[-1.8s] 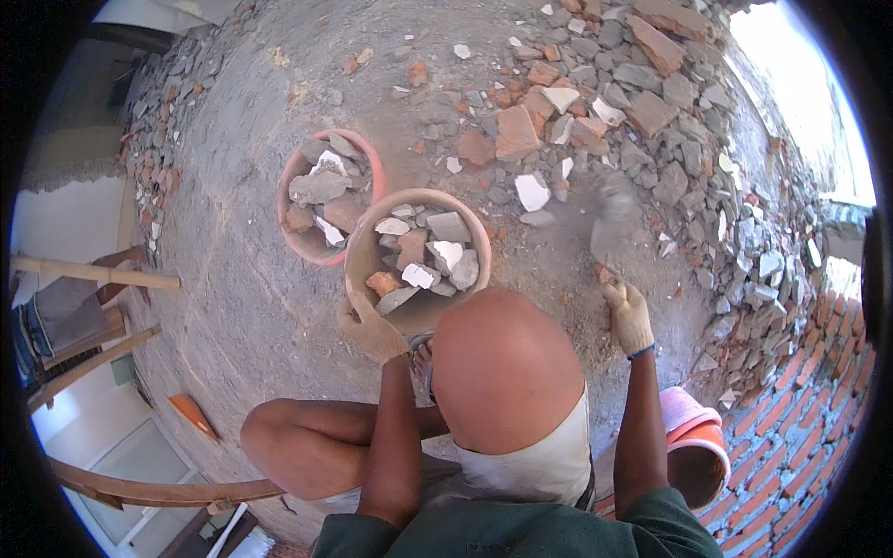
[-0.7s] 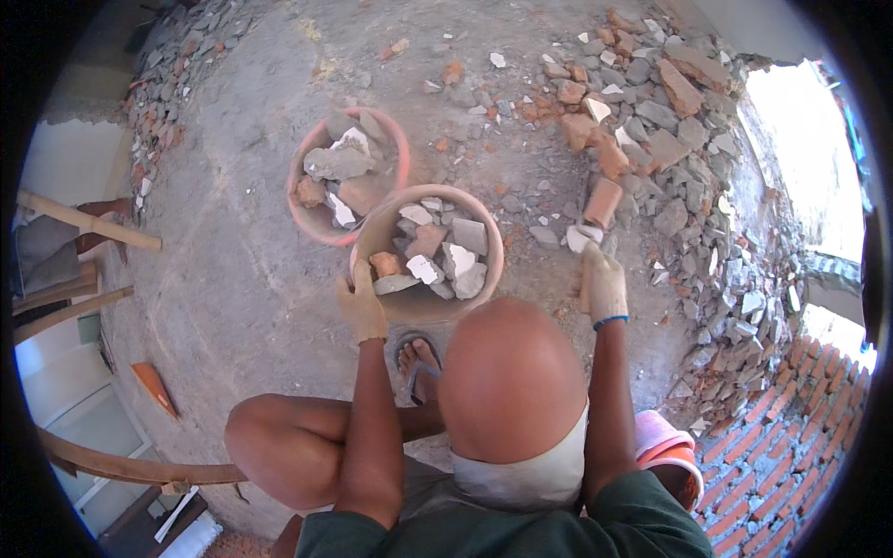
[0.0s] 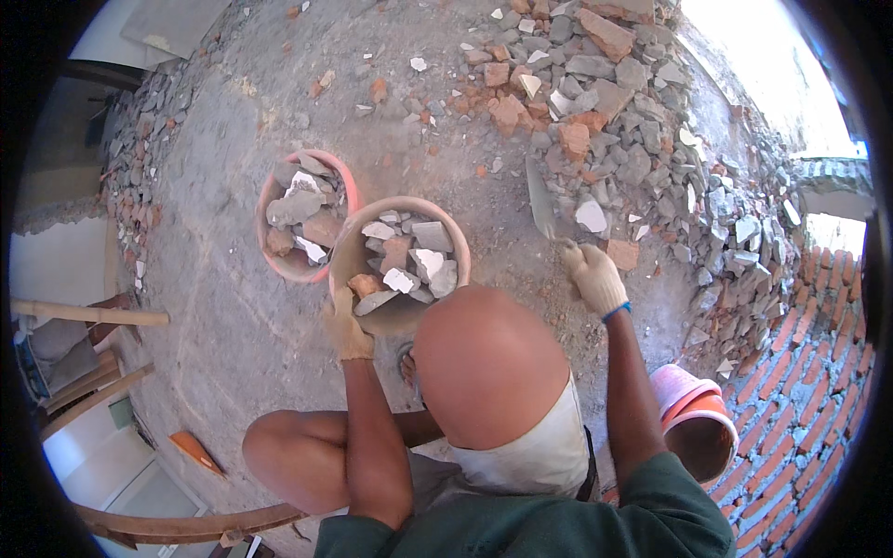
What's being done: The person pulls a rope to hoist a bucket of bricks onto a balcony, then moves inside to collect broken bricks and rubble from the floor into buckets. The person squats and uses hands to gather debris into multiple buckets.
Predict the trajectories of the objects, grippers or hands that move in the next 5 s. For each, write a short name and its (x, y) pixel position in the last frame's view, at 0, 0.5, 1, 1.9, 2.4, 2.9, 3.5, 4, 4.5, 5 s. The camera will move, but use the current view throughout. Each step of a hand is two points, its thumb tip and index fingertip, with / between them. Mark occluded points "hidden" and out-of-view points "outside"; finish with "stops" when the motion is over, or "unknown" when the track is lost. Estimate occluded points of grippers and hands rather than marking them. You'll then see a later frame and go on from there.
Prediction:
metal trowel: (541, 206) (633, 281) (570, 254) (555, 213) (591, 286) (585, 264) (734, 288) (735, 397) (774, 96) (596, 0)
dusty tan bucket: (399, 264) (476, 208) (481, 205) (437, 240) (423, 258) (298, 349) (307, 344) stops
orange bucket: (699, 439) (699, 439) (699, 439) (699, 439) (699, 439) (699, 439) (699, 439) (696, 447) (721, 181) (414, 52)
flat red brick piece: (622, 254) (629, 252) (576, 221) (428, 276) (418, 295) (292, 370) hidden hidden hidden hidden
white plaster chunk: (590, 216) (590, 216) (588, 165) (474, 247) (453, 259) (316, 363) hidden hidden hidden hidden
left hand: (342, 285)/(354, 287) (426, 192)/(422, 210) (497, 131)/(479, 144) (378, 266)/(386, 270) (366, 300)/(374, 309) (274, 360)/(273, 348) (143, 231)/(146, 212) (417, 178)/(429, 135) (444, 168)/(447, 121) (324, 76)/(323, 80)
right hand: (564, 265)/(573, 263) (590, 316)/(600, 311) (558, 278)/(569, 278) (549, 286)/(555, 272) (585, 338)/(591, 336) (590, 319)/(596, 318) (699, 362)/(703, 362) (720, 445)/(731, 444) (763, 212)/(775, 218) (591, 84)/(589, 83)

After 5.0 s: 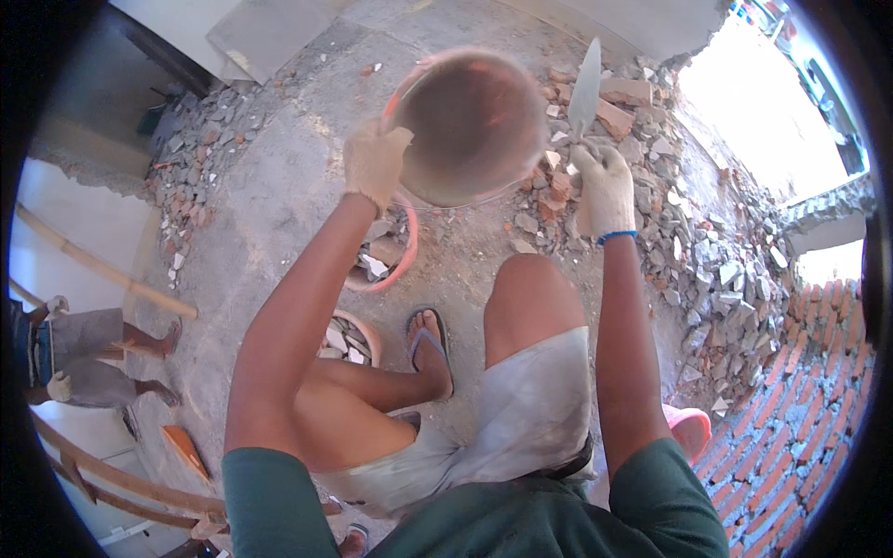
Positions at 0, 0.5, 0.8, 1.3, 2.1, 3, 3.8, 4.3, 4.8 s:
metal trowel: (585, 95) (575, 347) (576, 268) (550, 239) (578, 264) (567, 231) (541, 127) (535, 175) (562, 216)
orange bucket: (466, 128) (467, 175) (444, 179) (470, 212) (474, 205) (484, 208) (472, 213) stops
left hand: (409, 135)/(403, 137) (433, 145)/(438, 150) (415, 148)/(408, 150) (455, 180)/(443, 181) (494, 172)/(478, 179) (505, 182)/(493, 188) (504, 168)/(490, 178) (509, 176)/(494, 187) (504, 194)/(492, 199)
right hand: (579, 155)/(580, 155) (576, 352)/(574, 342) (587, 300)/(584, 300) (565, 269)/(566, 272) (559, 295)/(566, 296) (547, 274)/(552, 270) (553, 162)/(558, 161) (565, 218)/(568, 208) (589, 261)/(594, 254)

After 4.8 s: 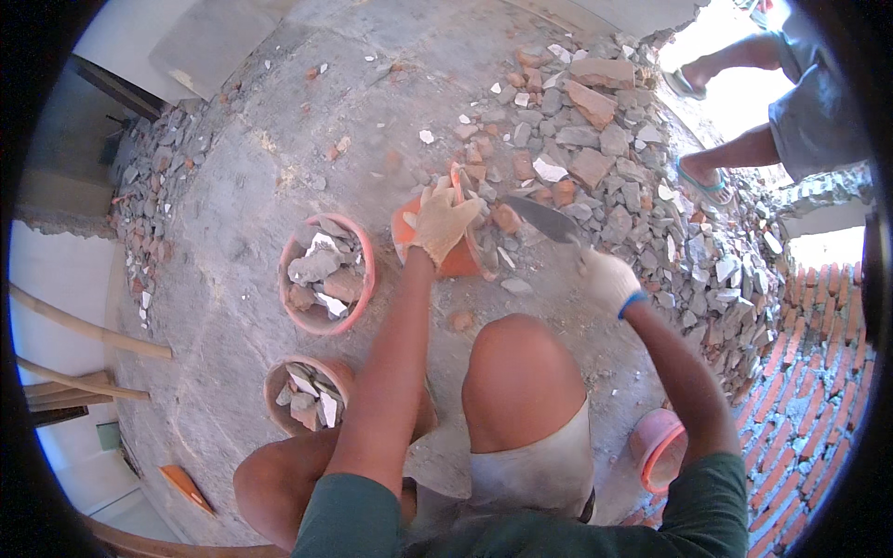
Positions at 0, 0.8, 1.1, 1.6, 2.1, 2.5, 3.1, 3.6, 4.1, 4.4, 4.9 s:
metal trowel: (547, 222) (496, 246) (530, 294) (571, 291) (605, 289) (530, 245) (611, 327) (612, 311) (608, 273) (597, 275) (618, 282)
left hand: (479, 205)/(465, 211) (484, 215)/(471, 211) (471, 217)/(463, 208) (507, 224)/(489, 216) (484, 213)/(479, 204) (507, 215)/(485, 185) (481, 184)/(482, 185) (478, 189)/(474, 178) (475, 197)/(472, 181) (484, 187)/(480, 184) (487, 187)/(486, 182)
right hand: (580, 272)/(585, 263) (511, 291)/(516, 287) (554, 341)/(558, 328) (508, 294)/(511, 277) (591, 331)/(599, 318) (525, 278)/(531, 270) (602, 358)/(603, 361) (599, 334)/(597, 342) (594, 294)/(595, 298) (593, 305)/(596, 309) (598, 316)/(601, 323)

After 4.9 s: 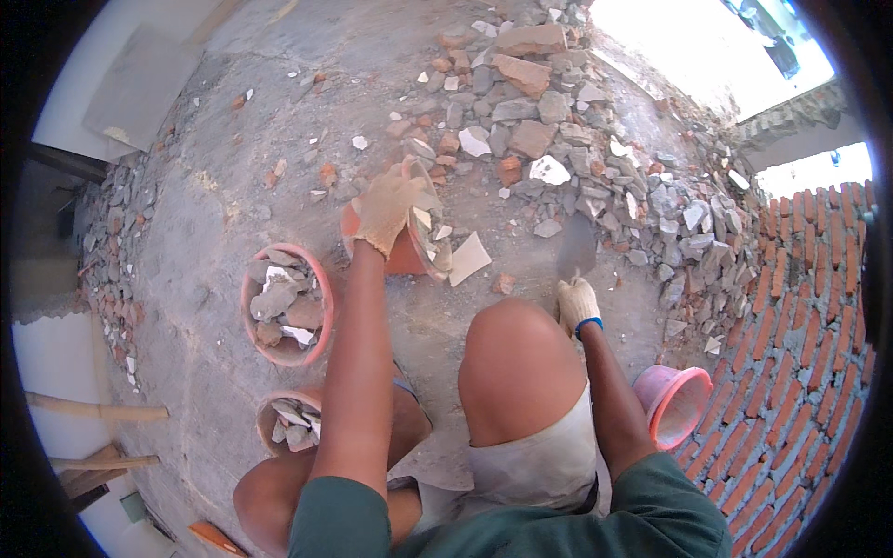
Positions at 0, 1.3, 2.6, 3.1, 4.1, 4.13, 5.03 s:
metal trowel: (576, 250) (478, 247) (449, 247) (541, 221) (515, 241) (511, 242) (497, 232)
orange bucket: (396, 226) (403, 233) (399, 227) (393, 229) (388, 238) (391, 238) (406, 250)
left hand: (420, 187)/(418, 181) (432, 218)/(419, 220) (425, 202)/(433, 196) (429, 176)/(420, 175) (431, 205)/(422, 190) (427, 209)/(418, 194) (360, 260)/(362, 242)
right hand: (563, 287)/(568, 293) (457, 296)/(468, 286) (472, 306)/(475, 291) (539, 243)/(539, 254) (522, 281)/(527, 286) (513, 283)/(519, 288) (522, 297)/(528, 281)

